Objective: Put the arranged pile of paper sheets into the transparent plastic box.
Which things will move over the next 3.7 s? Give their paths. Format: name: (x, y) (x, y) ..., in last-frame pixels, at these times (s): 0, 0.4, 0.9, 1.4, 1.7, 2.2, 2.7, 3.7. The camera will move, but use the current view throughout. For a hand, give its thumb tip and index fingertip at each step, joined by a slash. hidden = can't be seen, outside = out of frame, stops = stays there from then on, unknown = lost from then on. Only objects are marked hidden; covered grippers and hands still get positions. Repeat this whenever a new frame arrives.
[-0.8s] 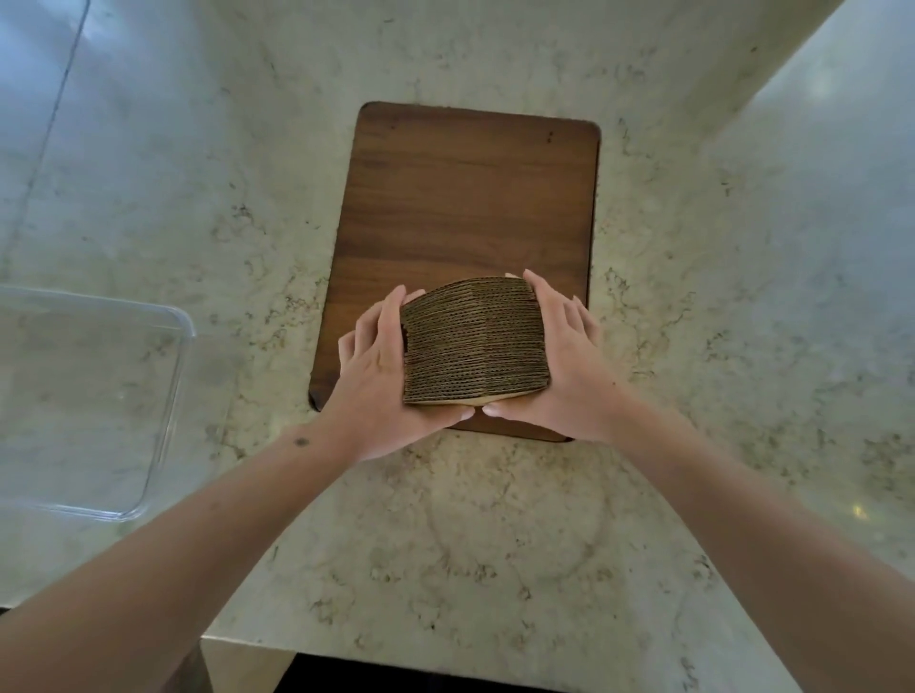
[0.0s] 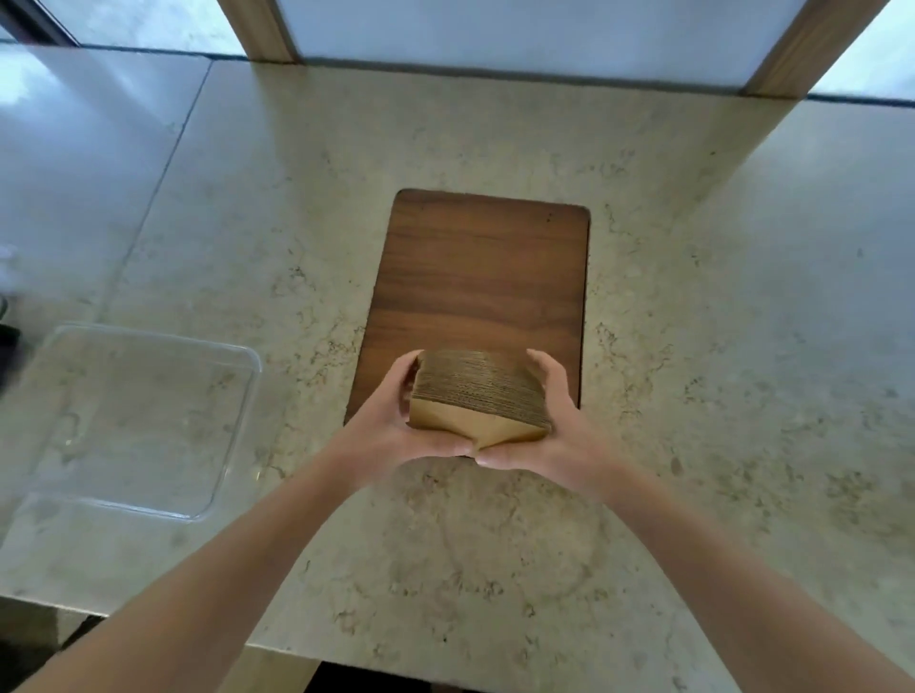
stack of brown cardboard sheets: (478, 396) (466, 393) (376, 442) (40, 432) outside (55, 406) (66, 396) (84, 394)
left hand: (469, 453)/(447, 359) (473, 422)/(409, 329) (382, 456)/(348, 386) (30, 431)/(80, 366) outside/(31, 370) (48, 390)/(71, 387) (57, 372)/(89, 380) (30, 332)/(86, 344)
right hand: (471, 455)/(518, 345) (453, 452)/(488, 393) (341, 501)/(401, 458) outside/(110, 447) outside/(25, 422) (38, 386)/(83, 398) (42, 378)/(110, 394) (99, 341)/(107, 375)

